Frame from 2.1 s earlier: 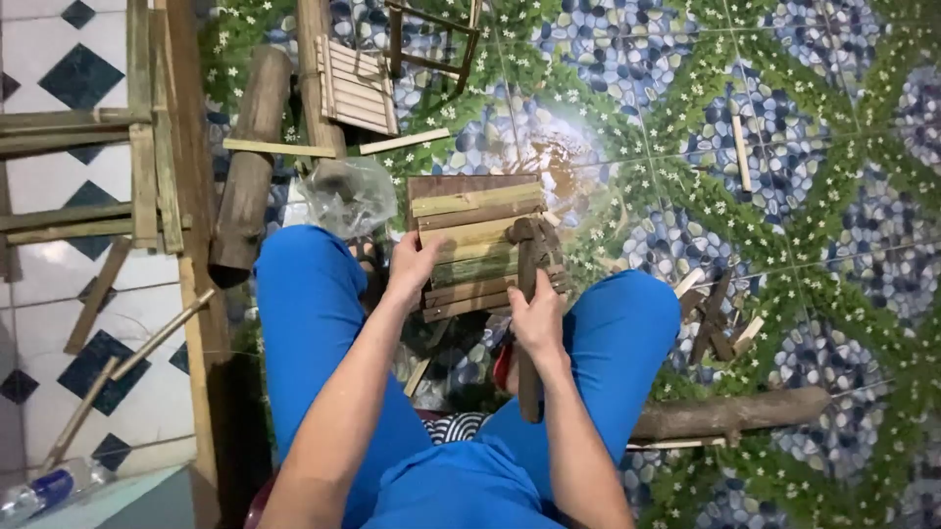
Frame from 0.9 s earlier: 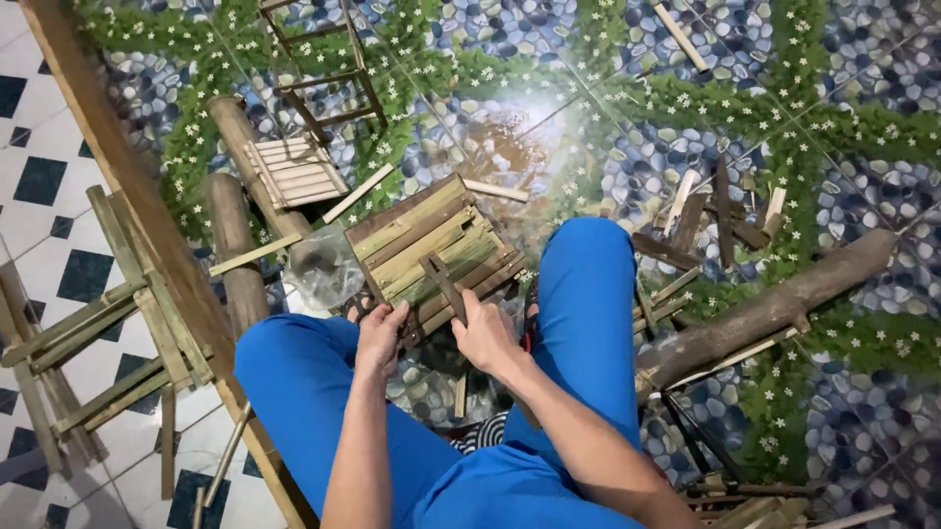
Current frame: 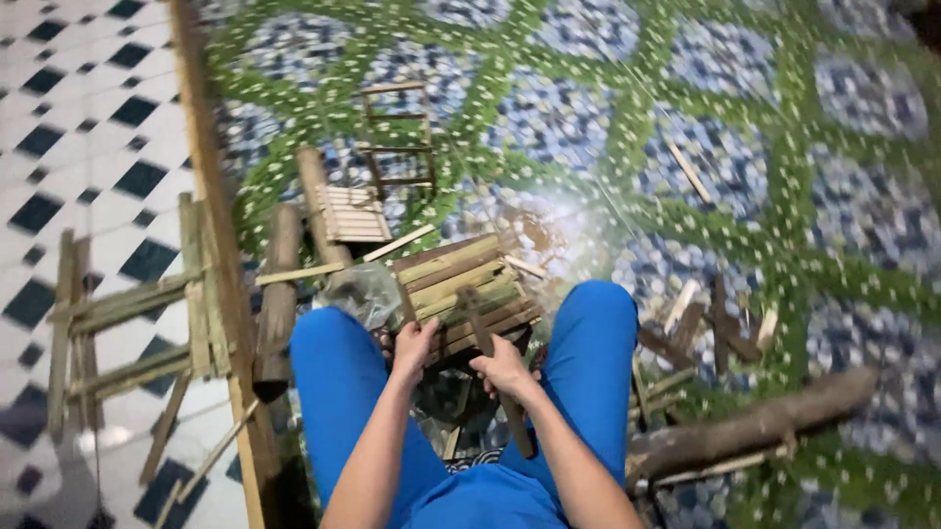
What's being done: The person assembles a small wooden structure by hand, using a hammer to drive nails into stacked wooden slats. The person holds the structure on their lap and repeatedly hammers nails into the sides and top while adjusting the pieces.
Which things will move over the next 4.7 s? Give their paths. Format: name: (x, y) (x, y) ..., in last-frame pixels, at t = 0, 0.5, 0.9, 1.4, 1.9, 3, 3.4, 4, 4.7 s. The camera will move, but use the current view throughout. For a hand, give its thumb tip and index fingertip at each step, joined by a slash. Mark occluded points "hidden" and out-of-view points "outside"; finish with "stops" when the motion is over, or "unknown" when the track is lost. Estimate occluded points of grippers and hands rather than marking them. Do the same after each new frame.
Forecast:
claw hammer with wooden handle: (491, 360) (499, 352) (503, 351) (500, 345) (495, 341) (519, 323) (520, 330) (527, 361) (533, 375)
bamboo slat panel: (466, 298) (450, 292) (460, 288) (461, 289) (460, 287) (447, 292) stops
left hand: (431, 322)/(425, 328) (444, 342)/(420, 335) (442, 335)/(421, 328) (436, 338)/(424, 325) (427, 316)/(419, 319) (403, 330)/(400, 329) (409, 326)/(405, 332) stops
right hand: (471, 362)/(484, 338) (480, 364)/(481, 354) (489, 358)/(487, 351) (486, 348)/(478, 343) (479, 347)/(473, 338) (499, 335)/(502, 324) (507, 337)/(512, 317) (516, 371)/(520, 353) (518, 380)/(524, 361)

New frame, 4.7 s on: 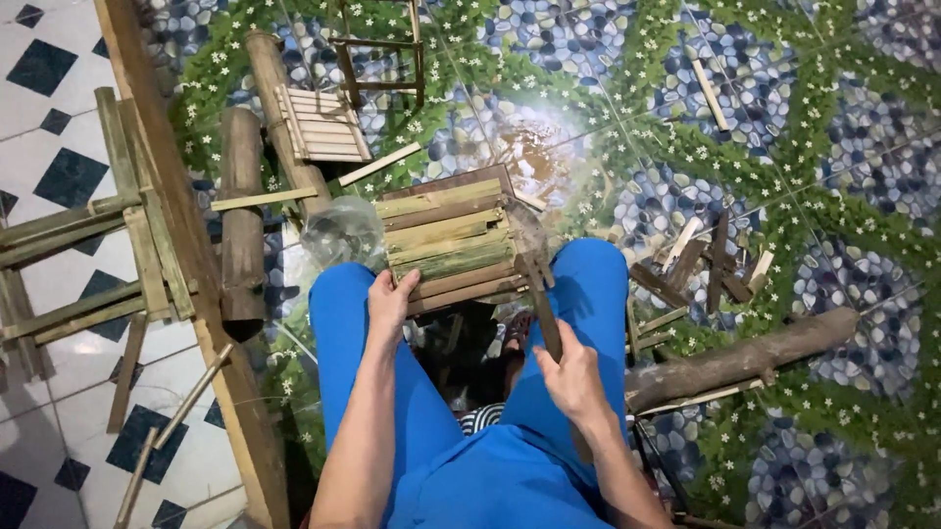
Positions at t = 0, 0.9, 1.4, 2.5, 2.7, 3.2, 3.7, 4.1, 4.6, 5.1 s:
claw hammer with wooden handle: (554, 347) (557, 340) (552, 343) (538, 315) (536, 313) (535, 301) (532, 282) (520, 267) (538, 323) (551, 331)
left hand: (406, 276)/(399, 284) (413, 277)/(407, 279) (415, 271)/(387, 288) (417, 276)/(409, 277) (419, 275)/(410, 280) (418, 276)/(409, 277) (418, 275)/(408, 277) (422, 274)/(412, 277) (416, 265)/(386, 246) (506, 250)/(499, 223)
right hand: (539, 352)/(544, 330) (540, 353)/(549, 328) (536, 351)/(540, 334) (524, 320)/(526, 311) (523, 321)/(524, 313) (521, 311)/(524, 301) (520, 290)/(520, 282) (510, 274)/(510, 275) (521, 327)/(525, 333) (534, 336)/(535, 342)

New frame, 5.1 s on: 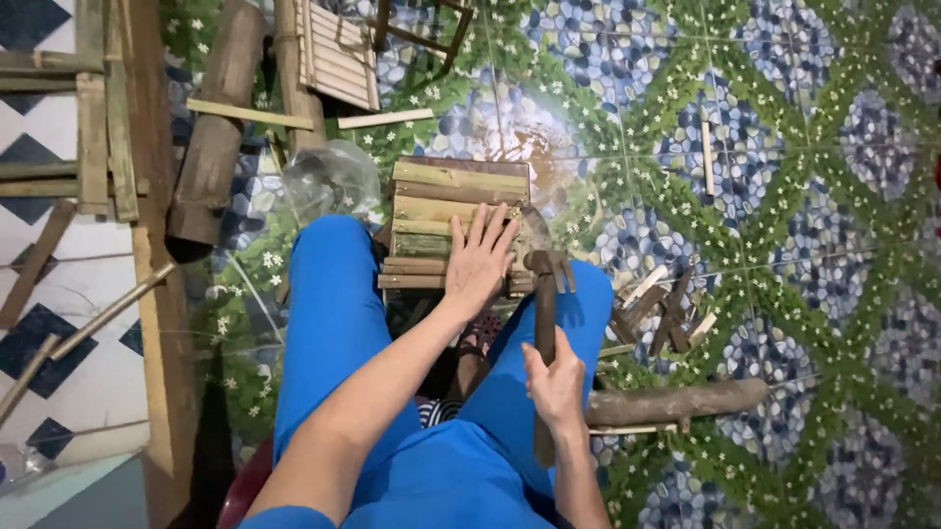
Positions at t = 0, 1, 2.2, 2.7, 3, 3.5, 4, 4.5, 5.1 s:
claw hammer with wooden handle: (545, 345) (541, 360) (538, 350) (550, 351) (546, 347) (543, 334) (539, 329) (539, 334) (535, 283)
left hand: (514, 252)/(515, 223) (512, 251)/(516, 219) (496, 249)/(502, 225) (501, 252)/(500, 225) (513, 255)/(505, 218) (509, 259)/(504, 219) (512, 265)/(513, 230) (516, 267)/(521, 234) (486, 245)/(478, 202)
right hand: (527, 345)/(527, 351) (525, 363)/(537, 340) (535, 367)/(548, 337) (532, 360)/(549, 334) (522, 358)/(542, 333) (526, 341)/(538, 322) (523, 330)/(533, 313) (525, 343)/(534, 323) (521, 267)/(533, 250)

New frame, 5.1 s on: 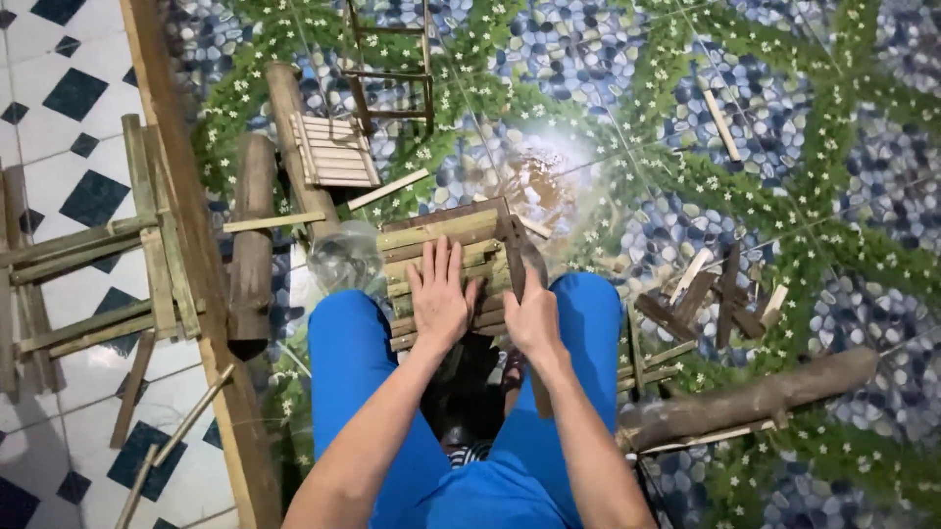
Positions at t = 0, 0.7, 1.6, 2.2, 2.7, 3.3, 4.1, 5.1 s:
claw hammer with wooden handle: (525, 309) (518, 291) (515, 304) (513, 316) (513, 316) (524, 339) (534, 356) (532, 332)
left hand: (477, 282)/(458, 245) (479, 279)/(459, 243) (479, 278)/(459, 245) (478, 280)/(459, 243) (477, 284)/(459, 245) (480, 293)/(471, 251) (503, 304)/(494, 279) (503, 270)/(501, 264)
right hand: (504, 297)/(517, 277) (501, 285)/(518, 257) (499, 300)/(511, 275) (498, 306)/(515, 282) (494, 317)/(511, 295) (505, 341)/(516, 320) (517, 344)/(522, 327) (514, 324)/(522, 309)

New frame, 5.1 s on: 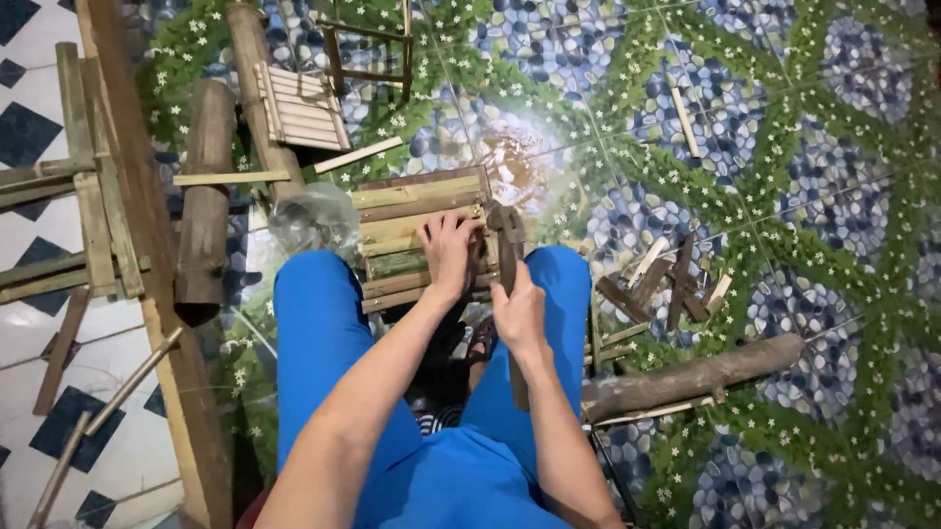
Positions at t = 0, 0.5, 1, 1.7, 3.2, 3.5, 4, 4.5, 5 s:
claw hammer with wooden handle: (510, 294) (507, 290) (505, 294) (505, 294) (521, 317) (521, 332) (518, 330) (515, 334) (519, 348)
left hand: (481, 237)/(479, 230) (476, 228)/(474, 231) (475, 231)/(474, 236) (478, 229)/(476, 229) (484, 255)/(480, 244) (490, 269)/(488, 264) (489, 269)/(487, 266) (488, 269)/(487, 264) (489, 285)/(488, 276)
right hand: (493, 285)/(501, 271) (494, 283)/(507, 260) (489, 283)/(505, 260) (489, 283)/(504, 261) (507, 304)/(515, 287) (507, 317)/(514, 301) (502, 320)/(514, 301) (503, 320)/(512, 303) (503, 339)/(511, 323)

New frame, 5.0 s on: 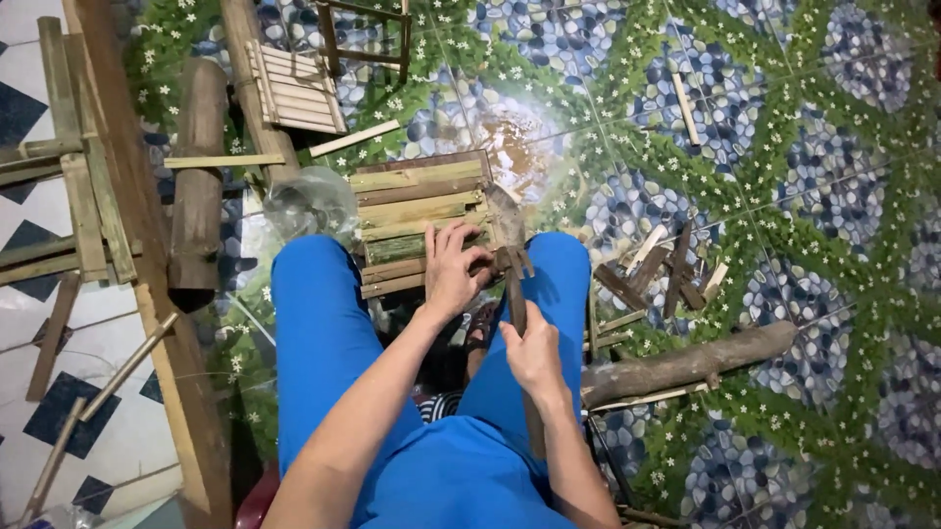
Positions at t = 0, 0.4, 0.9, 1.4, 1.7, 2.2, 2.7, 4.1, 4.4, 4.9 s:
claw hammer with wooden handle: (520, 335) (521, 331) (524, 295) (497, 265) (502, 254) (504, 243) (501, 232) (482, 282) (429, 289) (420, 290)
left hand: (490, 271)/(489, 263) (491, 266)/(489, 263) (476, 214)/(461, 181) (477, 204)/(457, 168) (477, 205)/(458, 168) (477, 203)/(460, 169) (479, 208)/(459, 170) (354, 227)/(345, 219) (371, 229)/(366, 220) (372, 234)/(376, 227)
right hand: (505, 326)/(512, 310) (504, 322)/(517, 302) (504, 284)/(513, 268) (484, 253)/(489, 242) (488, 237)/(503, 219) (493, 230)/(498, 215) (480, 217)/(493, 204) (468, 270)/(478, 247) (407, 283)/(420, 255) (401, 285)/(416, 255)

